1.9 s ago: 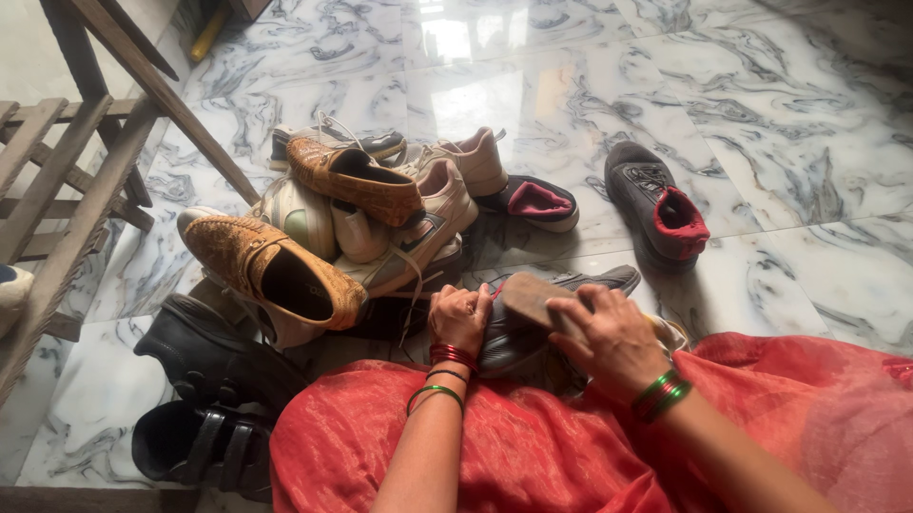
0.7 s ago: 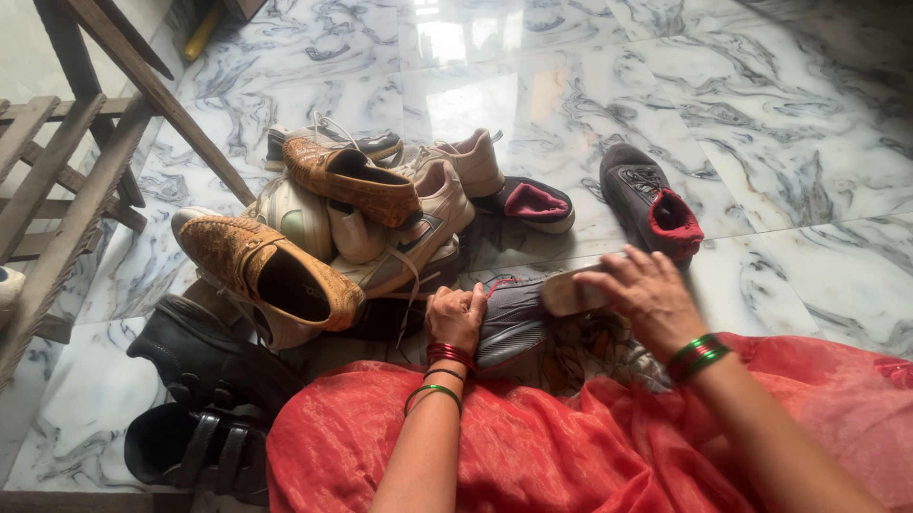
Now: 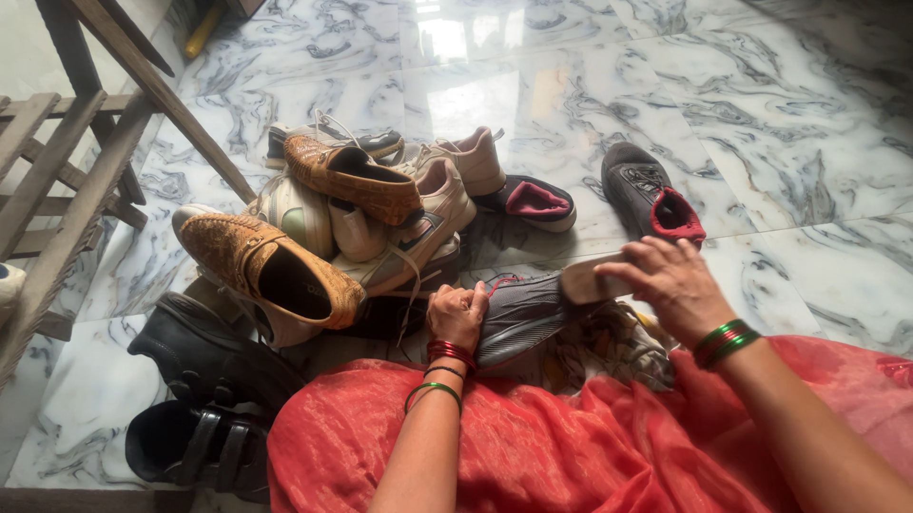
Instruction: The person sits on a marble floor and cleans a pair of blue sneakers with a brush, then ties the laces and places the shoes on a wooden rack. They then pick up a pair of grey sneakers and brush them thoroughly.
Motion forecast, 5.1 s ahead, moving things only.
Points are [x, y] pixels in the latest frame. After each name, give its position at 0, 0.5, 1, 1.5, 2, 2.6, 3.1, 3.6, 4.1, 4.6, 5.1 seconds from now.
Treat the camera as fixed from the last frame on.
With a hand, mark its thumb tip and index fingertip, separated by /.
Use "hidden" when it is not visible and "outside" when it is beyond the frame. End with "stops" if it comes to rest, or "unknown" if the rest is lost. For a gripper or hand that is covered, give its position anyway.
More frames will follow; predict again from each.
grey sneaker with red lining: [534, 312] [537, 304] [537, 312] [530, 321] [529, 317] [539, 313] [532, 313] [534, 306] [530, 306] [522, 314] [515, 314]
wooden shoe brush: [602, 279] [527, 320] [615, 274] [555, 293] [549, 288] [604, 270] [569, 283] [614, 264] [571, 278] [548, 286] [554, 280]
left hand: [485, 286]/[478, 311] [487, 286]/[478, 310] [485, 284]/[478, 309] [488, 285]/[480, 308] [489, 285]/[481, 309] [490, 284]/[482, 308] [487, 284]/[479, 309] [468, 276]/[468, 304] [456, 261]/[466, 300] [460, 239]/[475, 288] [456, 244]/[470, 288]
right hand: [645, 290]/[599, 267] [571, 324]/[526, 311] [646, 296]/[613, 265] [578, 321]/[550, 290] [553, 316]/[545, 283] [595, 288]/[599, 262] [572, 313]/[571, 280] [613, 288]/[617, 256] [572, 307]/[572, 276] [563, 322]/[553, 282] [572, 321]/[562, 272]

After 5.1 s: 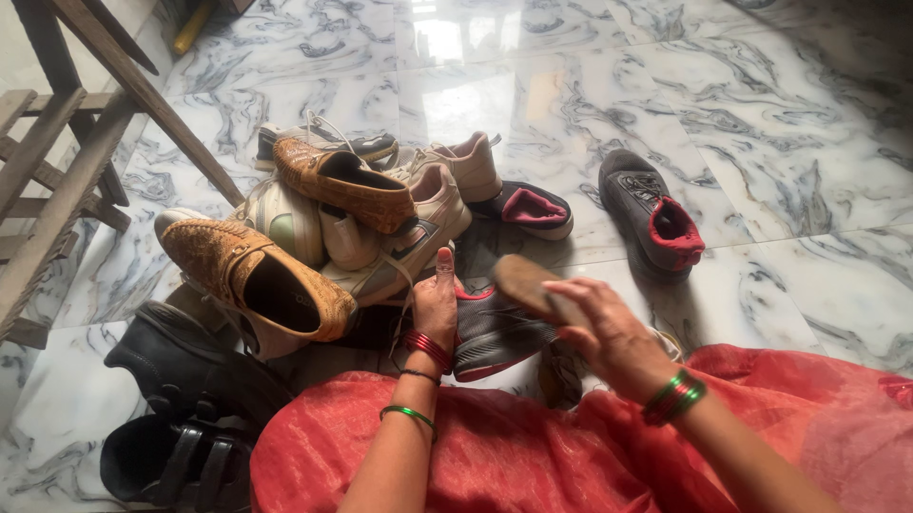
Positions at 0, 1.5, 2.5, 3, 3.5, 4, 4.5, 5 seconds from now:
grey sneaker with red lining: [502, 325] [500, 338] [509, 326] [505, 330] [513, 320] [538, 324] [547, 305] [554, 299]
wooden shoe brush: [542, 292] [524, 305] [565, 287] [539, 311] [590, 282] [561, 286] [597, 281] [604, 265]
left hand: [443, 252]/[457, 297] [435, 262]/[457, 304] [432, 266]/[453, 310] [430, 267]/[451, 309] [433, 259]/[456, 304] [491, 209]/[506, 267] [500, 205]/[511, 254] [514, 184]/[526, 240]
right hand: [561, 335]/[550, 284] [554, 330]/[524, 295] [576, 317]/[562, 276] [558, 352]/[540, 307] [599, 314]/[596, 276] [601, 332]/[587, 284] [612, 331]/[611, 281] [623, 318]/[622, 256]

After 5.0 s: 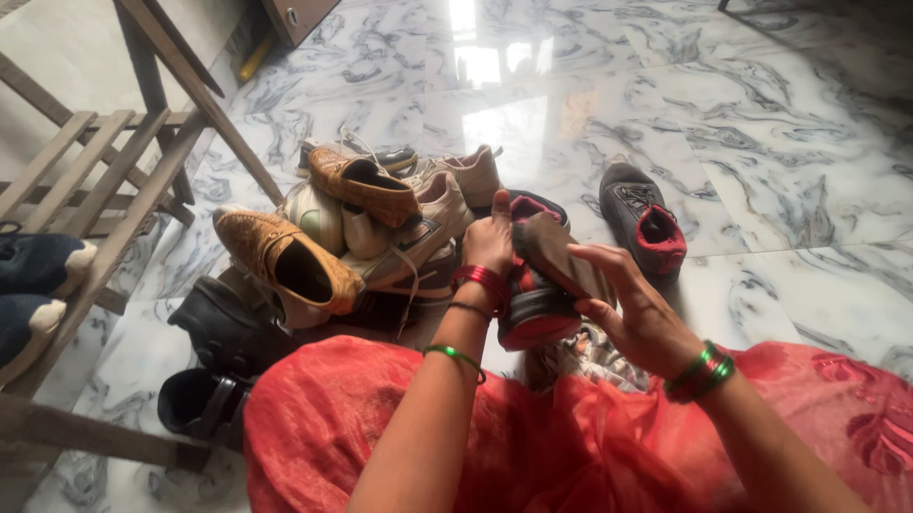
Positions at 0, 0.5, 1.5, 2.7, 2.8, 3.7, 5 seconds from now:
grey sneaker with red lining: [536, 296] [538, 299] [536, 283] [525, 278] [523, 280] [509, 288] [535, 259]
wooden shoe brush: [562, 261] [568, 264] [585, 265] [575, 256] [571, 271] [575, 294] [626, 225]
left hand: [500, 192]/[515, 244] [518, 188]/[530, 238] [524, 180]/[538, 219] [493, 183]/[505, 227] [494, 184]/[504, 229] [464, 190]/[476, 238] [462, 203]/[495, 220]
right hand: [580, 308]/[575, 252] [591, 301]/[567, 250] [609, 308]/[584, 252] [581, 299]/[580, 237] [579, 314]/[572, 251] [594, 323]/[570, 266] [648, 244]/[646, 210]

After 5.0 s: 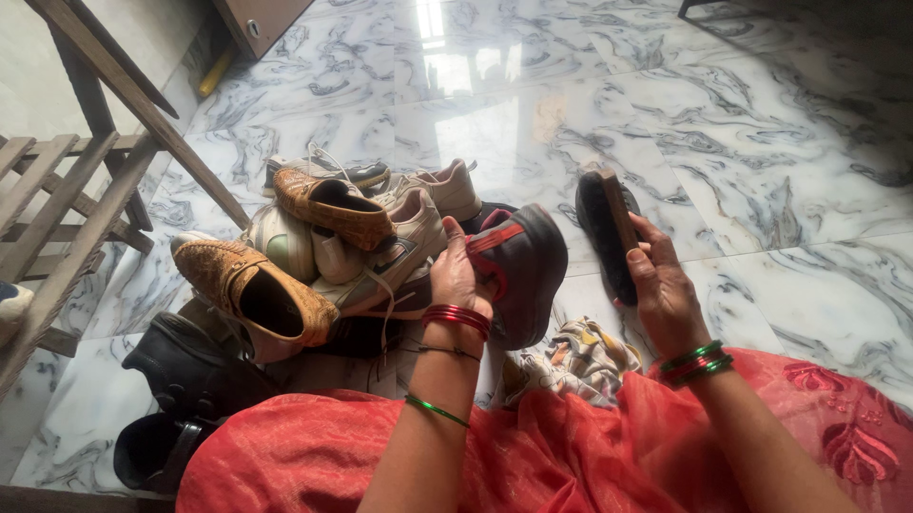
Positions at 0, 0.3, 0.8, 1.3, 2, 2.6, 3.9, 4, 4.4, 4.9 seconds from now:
grey sneaker with red lining: [519, 271] [533, 277] [489, 310] [490, 308] [530, 253] [492, 289] [470, 274] [469, 269] [462, 283] [444, 279]
wooden shoe brush: [611, 235] [571, 239] [605, 252] [611, 257] [601, 233] [532, 271] [490, 276] [474, 291] [495, 281] [507, 331]
left hand: [442, 217]/[476, 232] [522, 225]/[527, 227] [545, 287]/[530, 268] [550, 297]/[539, 281] [548, 255]/[524, 240] [525, 294]/[509, 269] [502, 316]/[483, 292] [494, 320]/[478, 295] [467, 316]/[477, 302] [414, 296]/[431, 279]
right hand: [634, 254]/[631, 219] [584, 272]/[586, 227] [614, 259]/[617, 244] [621, 257]/[619, 251] [617, 254]/[622, 222] [548, 310]/[545, 265] [498, 328]/[506, 271] [493, 346]/[494, 288] [494, 329]/[505, 274] [510, 377]/[512, 326]

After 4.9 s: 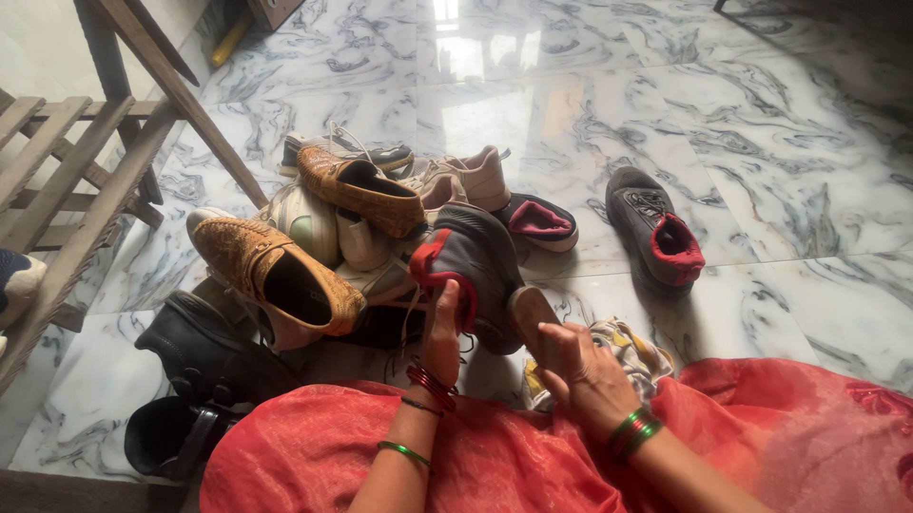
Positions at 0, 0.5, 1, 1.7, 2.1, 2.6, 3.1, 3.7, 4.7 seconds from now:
grey sneaker with red lining: [475, 271] [468, 265] [466, 267] [465, 269] [478, 273] [469, 273] [470, 273] [470, 274] [488, 307]
wooden shoe brush: [539, 328] [510, 300] [498, 291] [495, 287] [534, 283] [497, 264] [483, 267] [546, 330] [540, 308]
left hand: [444, 288]/[460, 271] [446, 287]/[474, 270] [448, 293]/[483, 280] [448, 293]/[486, 292] [449, 292]/[485, 301] [443, 296]/[481, 276] [440, 299]/[481, 278] [455, 285]/[467, 278] [467, 302]/[497, 317]
right hand: [540, 375]/[545, 324] [496, 347]/[516, 291] [488, 346]/[519, 290] [487, 347]/[510, 290] [517, 324]/[542, 271] [502, 322]/[505, 267] [488, 321]/[500, 261] [528, 359]/[560, 321] [539, 344]/[547, 304]

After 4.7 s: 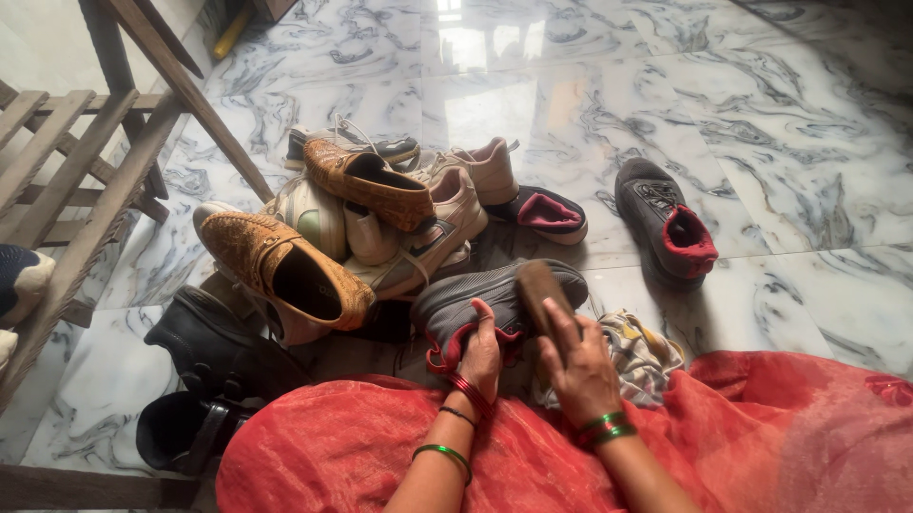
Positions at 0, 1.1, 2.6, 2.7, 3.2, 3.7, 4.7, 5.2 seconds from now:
grey sneaker with red lining: [494, 304] [494, 304] [490, 304] [490, 304] [497, 305] [500, 305] [504, 314] [515, 315]
wooden shoe brush: [546, 305] [538, 304] [520, 315] [534, 309] [558, 295] [601, 299] [576, 303] [604, 306]
left hand: [472, 299]/[502, 314] [479, 300]/[514, 327] [473, 303]/[507, 321] [473, 302]/[500, 320] [483, 302]/[507, 341] [480, 301]/[489, 339] [459, 304]/[477, 324] [498, 292]/[511, 304]
right hand: [545, 341]/[553, 300] [545, 337]/[552, 301] [531, 351]/[535, 313] [538, 345]/[542, 307] [562, 331]/[572, 297] [594, 317]/[615, 295] [570, 328]/[584, 298] [594, 324]/[615, 305]

